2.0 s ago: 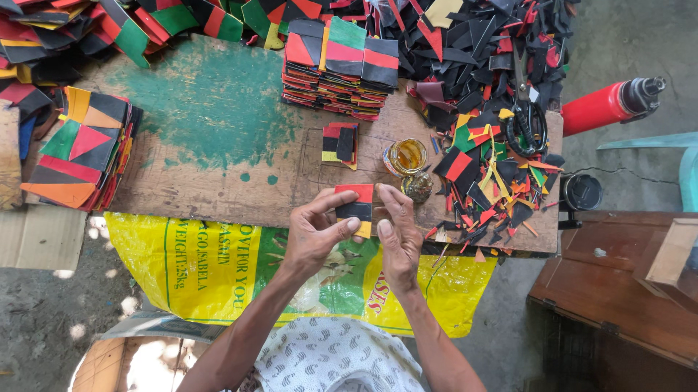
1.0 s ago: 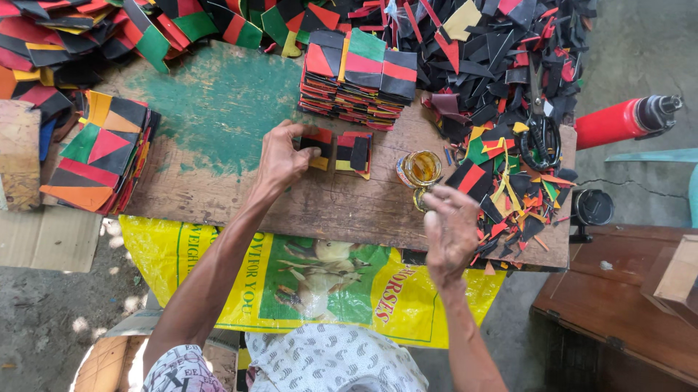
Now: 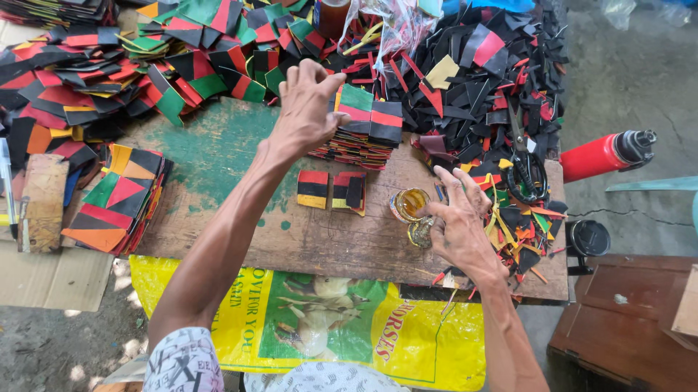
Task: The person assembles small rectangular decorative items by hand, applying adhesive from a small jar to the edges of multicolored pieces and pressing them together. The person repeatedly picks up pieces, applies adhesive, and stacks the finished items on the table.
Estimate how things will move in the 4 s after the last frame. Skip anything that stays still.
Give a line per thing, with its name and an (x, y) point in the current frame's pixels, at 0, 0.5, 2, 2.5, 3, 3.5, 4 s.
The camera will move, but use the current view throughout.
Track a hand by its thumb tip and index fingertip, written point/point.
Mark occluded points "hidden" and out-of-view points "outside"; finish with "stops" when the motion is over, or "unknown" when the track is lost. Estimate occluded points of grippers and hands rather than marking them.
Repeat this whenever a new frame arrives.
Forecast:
black, pink-red and yellow striped piece: hidden hidden (345, 255) (371, 253) (370, 252) (368, 247) (364, 240)
left hand: (346, 119)/(343, 77) (349, 130)/(348, 86) (339, 232)/(351, 229) (369, 261)/(371, 231) (370, 261)/(371, 230) (370, 259)/(369, 224) (370, 255)/(364, 217)
right hand: (440, 227)/(421, 215) (440, 226)/(418, 214) (394, 255)/(397, 233) (388, 257)/(392, 235) (392, 262)/(391, 237) (389, 269)/(385, 244) (394, 270)/(380, 257)

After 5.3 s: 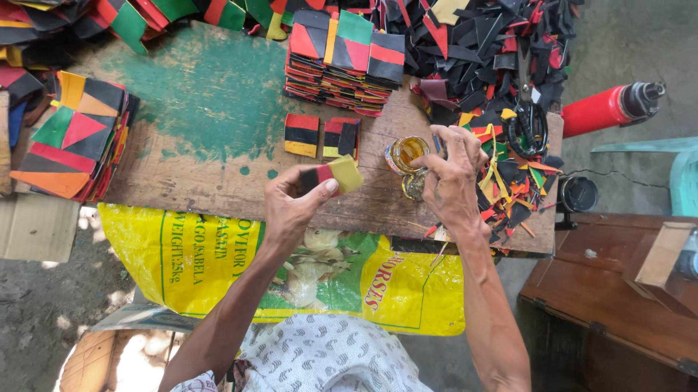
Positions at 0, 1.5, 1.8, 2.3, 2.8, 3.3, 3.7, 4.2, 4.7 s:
black, pink-red and yellow striped piece: (327, 177) (345, 192) (346, 191) (342, 185) (348, 196) (335, 186) (297, 134) stops
left hand: (331, 187)/(326, 172) (351, 204)/(351, 173) (350, 204)/(350, 174) (351, 198)/(349, 165) (353, 211)/(355, 178) (344, 200)/(341, 167) (300, 139)/(298, 119) (300, 139)/(302, 121) (304, 124)/(307, 109)
right hand: (432, 172)/(413, 166) (367, 211)/(368, 184) (364, 215)/(368, 189) (364, 224)/(364, 206) (367, 216)/(377, 173) (356, 243)/(350, 214) (425, 181)/(412, 166) (429, 173)/(413, 166) (433, 170)/(420, 165)

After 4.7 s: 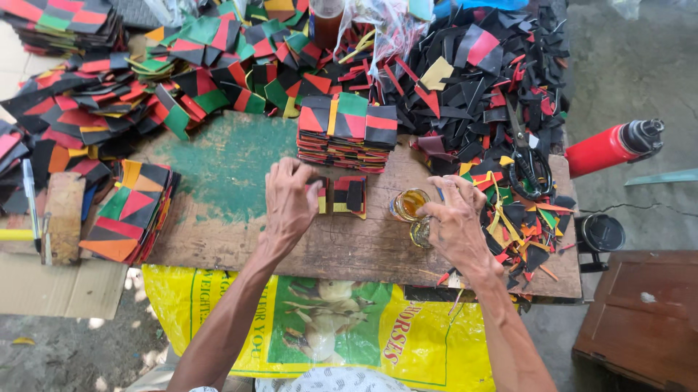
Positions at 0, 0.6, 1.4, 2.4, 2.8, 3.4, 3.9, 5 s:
black piece with red stripe: (381, 123) (381, 123) (383, 120) (363, 231) stops
left hand: (315, 186)/(316, 174) (374, 138)/(373, 101) (365, 129)/(383, 98) (356, 238)/(356, 227) (363, 245)/(365, 222) stops
right hand: (434, 219)/(421, 214) (437, 218)/(423, 211) (439, 230)/(422, 210) (387, 239)/(392, 212) (384, 241)/(383, 218) (404, 228)/(415, 208) (384, 232)/(405, 218) (380, 244)/(379, 215)

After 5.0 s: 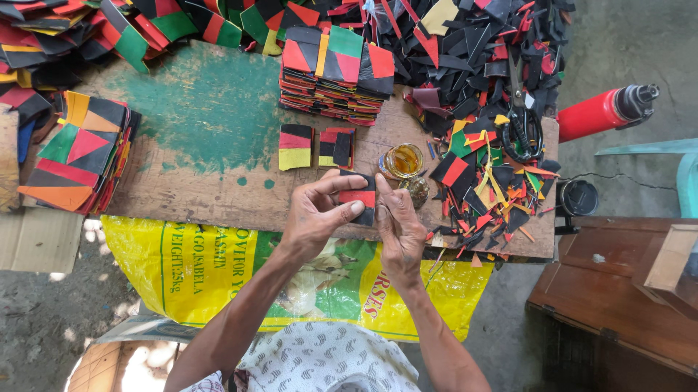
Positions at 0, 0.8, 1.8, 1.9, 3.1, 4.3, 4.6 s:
black piece with red stripe: (358, 198) (347, 186) (295, 143) stops
black piece with red corner patch: (301, 52) (301, 52) (301, 52) (301, 52) (301, 52) (315, 43) (314, 38)
left hand: (361, 209)/(363, 184) (353, 197)/(352, 172) (293, 148)/(290, 126) (295, 146)/(291, 125) (318, 63)/(315, 18) (305, 62)/(314, 1) (305, 47)/outside
right hand: (378, 208)/(380, 177) (380, 224)/(370, 206) (437, 221)/(456, 188) (439, 222)/(461, 188) (439, 185)/(421, 175) (439, 177)/(424, 171) (439, 178)/(424, 170)

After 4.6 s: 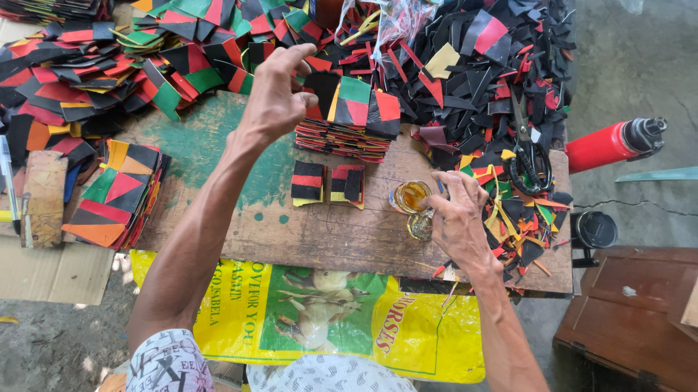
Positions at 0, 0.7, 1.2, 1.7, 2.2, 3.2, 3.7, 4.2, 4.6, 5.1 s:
black piece with red corner patch: (320, 91) (362, 226) (356, 254) (349, 252) (349, 249) (350, 249) (334, 231) (271, 180) (282, 183) (277, 182)
left hand: (312, 99)/(316, 48) (341, 256)/(349, 234) (352, 265)/(354, 236) (350, 262)/(351, 233) (352, 261)/(352, 231) (354, 259)/(354, 230) (338, 240)/(334, 213) (277, 184)/(276, 164) (280, 185)/(288, 168) (274, 189)/(276, 180)
right hand: (439, 212)/(424, 205) (398, 241)/(400, 220) (374, 253)/(376, 232) (370, 258)/(367, 236) (368, 265)/(364, 243) (375, 257)/(368, 229) (362, 274)/(357, 249) (377, 267)/(373, 247) (422, 233)/(419, 212) (434, 226)/(416, 208)

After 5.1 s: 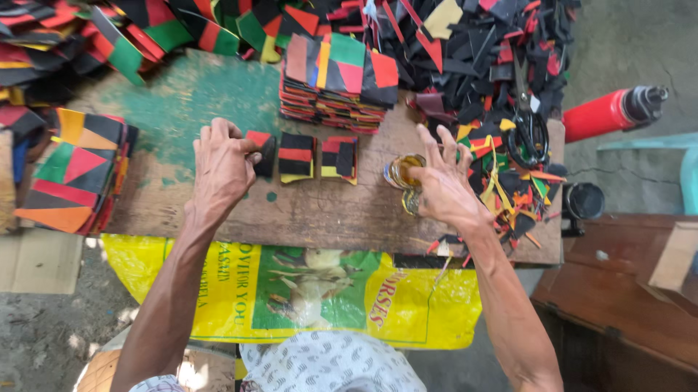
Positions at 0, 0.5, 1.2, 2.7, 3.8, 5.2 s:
narrow yellow strip: (323, 64) (323, 64) (321, 55) (358, 195) (368, 201) (346, 200)
left hand: (256, 160)/(257, 150) (319, 68)/(322, 28) (318, 77)/(321, 36) (353, 202)/(352, 189) (362, 214)/(365, 187) (339, 207)/(342, 188)
right hand: (429, 196)/(411, 178) (431, 192)/(404, 174) (436, 191)/(415, 180) (381, 211)/(383, 188) (377, 213)/(375, 185) (431, 183)/(417, 179)

